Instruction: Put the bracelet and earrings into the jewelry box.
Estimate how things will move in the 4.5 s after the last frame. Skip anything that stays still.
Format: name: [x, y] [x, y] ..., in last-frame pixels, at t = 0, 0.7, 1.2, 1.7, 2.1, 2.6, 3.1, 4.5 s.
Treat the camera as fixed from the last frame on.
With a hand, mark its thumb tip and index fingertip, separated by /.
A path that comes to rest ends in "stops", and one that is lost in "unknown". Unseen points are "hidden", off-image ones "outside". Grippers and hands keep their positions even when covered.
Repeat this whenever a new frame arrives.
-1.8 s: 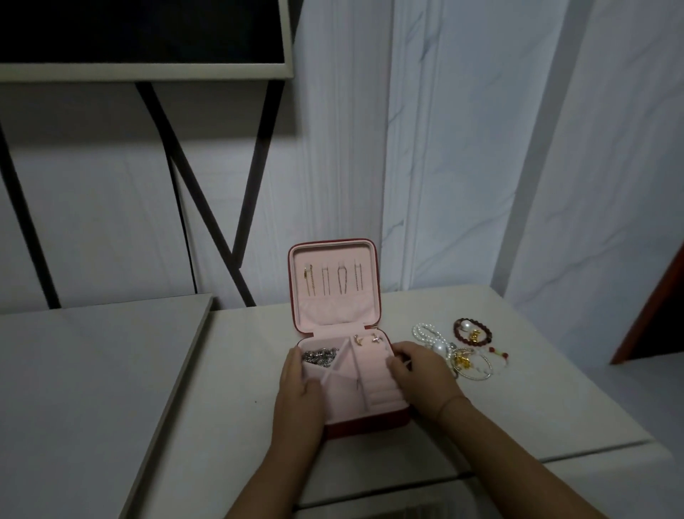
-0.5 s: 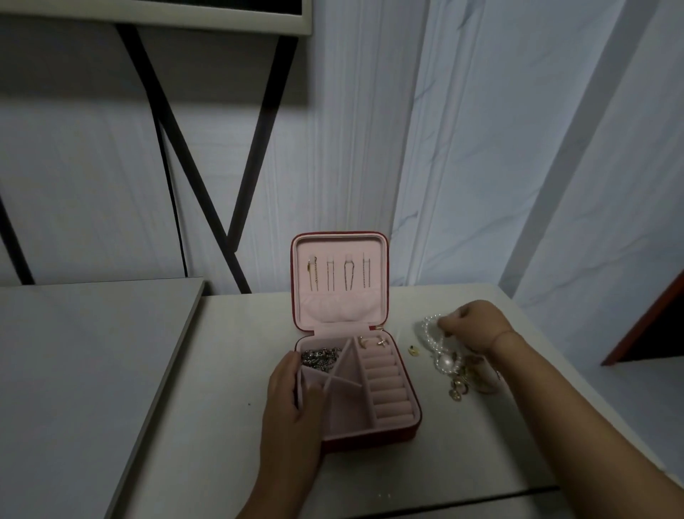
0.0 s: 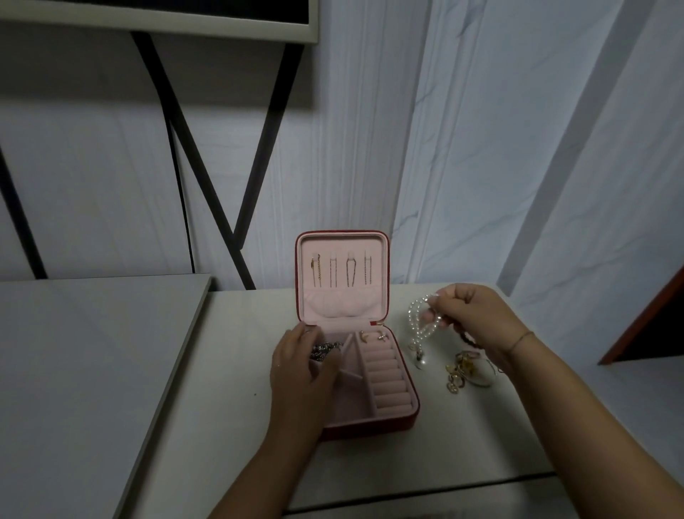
white pearl bracelet: [421, 321] [347, 383] [339, 395] [337, 400] [336, 406] [336, 406] [348, 400] [348, 400]
large pearl earring: [420, 362] [407, 344] [398, 332] [398, 332] [398, 332] [398, 332] [405, 329] [366, 345]
left hand: [337, 343]/[323, 328] [346, 365]/[344, 349] [327, 385]/[338, 377] [319, 384]/[325, 359] [335, 381]/[325, 352] [339, 375]/[327, 349] [335, 362]/[323, 334] [331, 365]/[327, 342]
right hand: [432, 298]/[428, 309] [345, 359]/[349, 360] [348, 379]/[340, 370] [346, 382]/[341, 370] [347, 401]/[333, 391] [342, 413]/[329, 408] [398, 335]/[411, 319] [365, 342]/[356, 333]

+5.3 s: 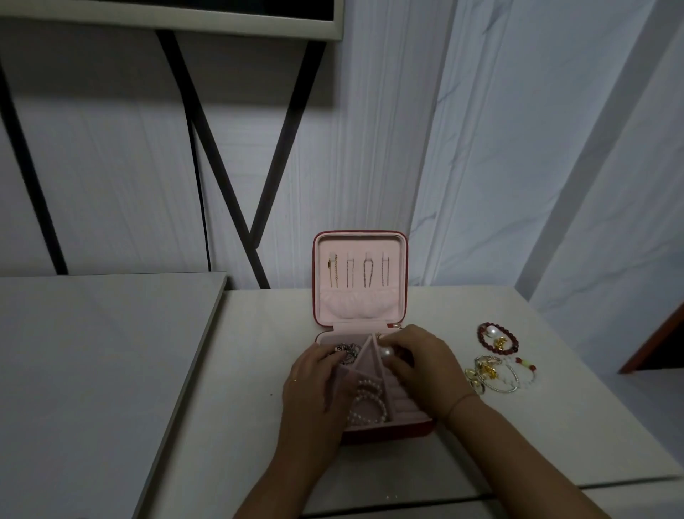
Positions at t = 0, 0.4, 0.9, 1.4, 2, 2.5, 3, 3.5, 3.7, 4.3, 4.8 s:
large pearl earring: [492, 332] [492, 332] [492, 331] [493, 326] [409, 341] [401, 347] stops
right hand: [383, 348]/[373, 338] [384, 344]/[375, 333] [490, 330]/[491, 326] [490, 322]/[491, 326] [407, 345]/[402, 336] [399, 344]/[397, 350] [368, 326]/[380, 341] [381, 332]/[391, 339] [378, 333]/[389, 344] [375, 328]/[391, 343] [377, 326]/[392, 337]

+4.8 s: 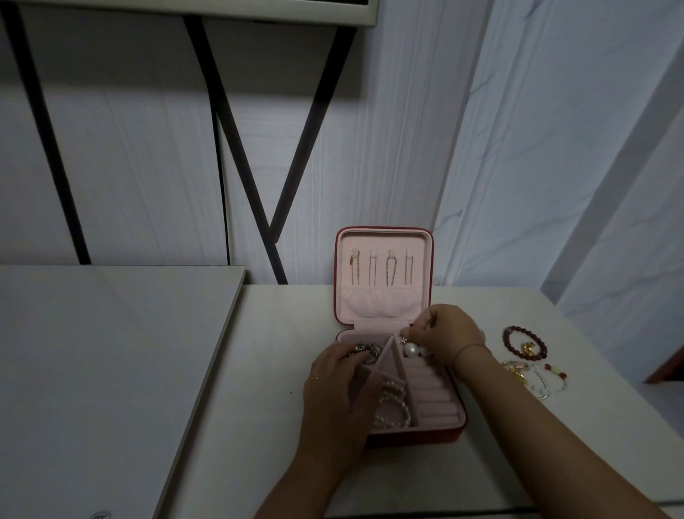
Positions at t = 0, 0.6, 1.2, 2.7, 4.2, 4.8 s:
dark red bead bracelet: [525, 344] [525, 344] [525, 344] [523, 343] [389, 394] [392, 400]
right hand: [398, 326]/[415, 338] [398, 328]/[414, 344] [394, 329]/[414, 337] [528, 341]/[530, 342] [387, 382]/[387, 376] [538, 379]/[549, 392]

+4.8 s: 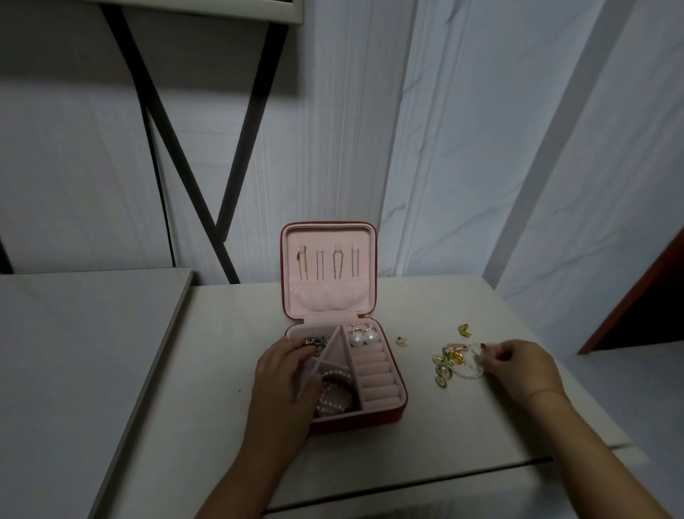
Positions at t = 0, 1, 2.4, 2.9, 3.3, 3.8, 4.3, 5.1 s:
pale bead bracelet with red and green beads: [481, 357] [470, 357] [331, 386] [330, 395] stops
thin metal bangle: [465, 362] [465, 362] [465, 362] [455, 360] [451, 358] [372, 366] [336, 395] [332, 395]
right hand: [475, 357]/[484, 367] [479, 346]/[494, 368] [334, 371]/[329, 363] [466, 357]/[476, 370] [460, 350]/[487, 368] [388, 358]/[399, 377] [344, 370]/[357, 378] [346, 381]/[349, 377]

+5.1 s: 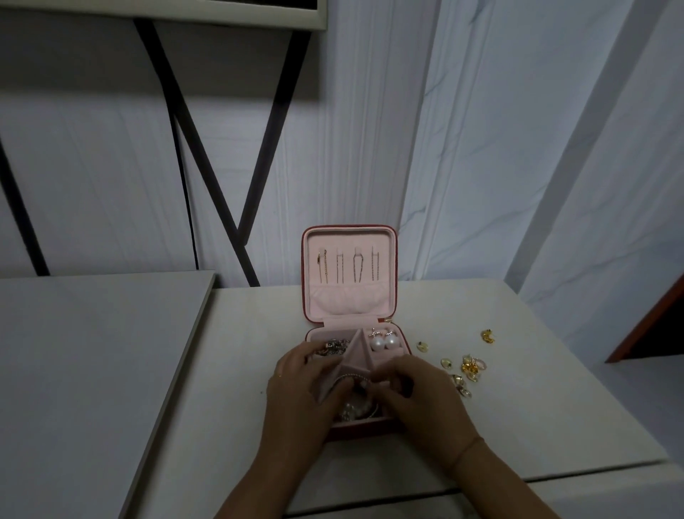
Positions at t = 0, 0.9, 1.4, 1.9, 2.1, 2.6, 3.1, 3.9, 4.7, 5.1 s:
round black and gold butterfly earring: [421, 347] hidden hidden hidden hidden [421, 338] [387, 355] [379, 358] stops
left hand: [351, 375]/[343, 354] [346, 334]/[358, 321] [349, 334]/[360, 323] stops
right hand: [368, 386]/[371, 381] [415, 346]/[419, 345] [414, 335]/[418, 339] [432, 358]/[426, 352] [423, 332]/[419, 332] [422, 336]/[416, 337] [389, 350]/[382, 351] [375, 350]/[388, 355] [454, 389]/[467, 384] [454, 381]/[467, 382]

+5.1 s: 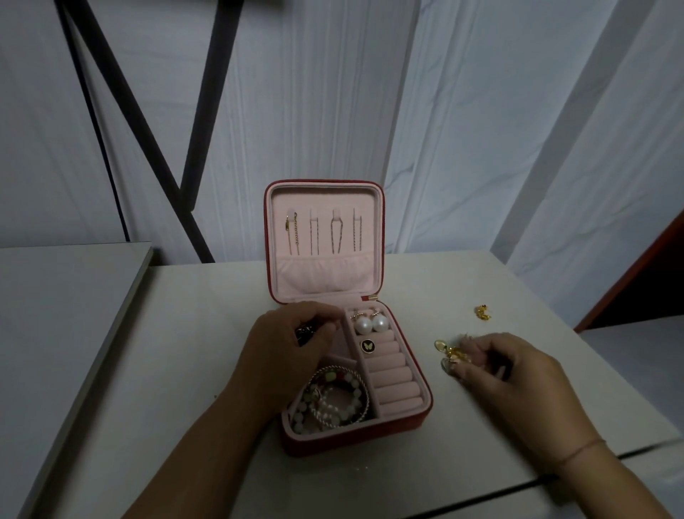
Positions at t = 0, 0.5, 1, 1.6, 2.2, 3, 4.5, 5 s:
round black and gold butterfly earring: [440, 346] [432, 337] [422, 328] [381, 355] [381, 355] [385, 347] stops
right hand: [453, 367]/[471, 368] [442, 344]/[449, 352] [424, 328]/[417, 332] [394, 344]/[394, 345] [375, 354]/[379, 358] [382, 339]/[383, 342] [378, 328]/[393, 336] [466, 312]/[471, 300]

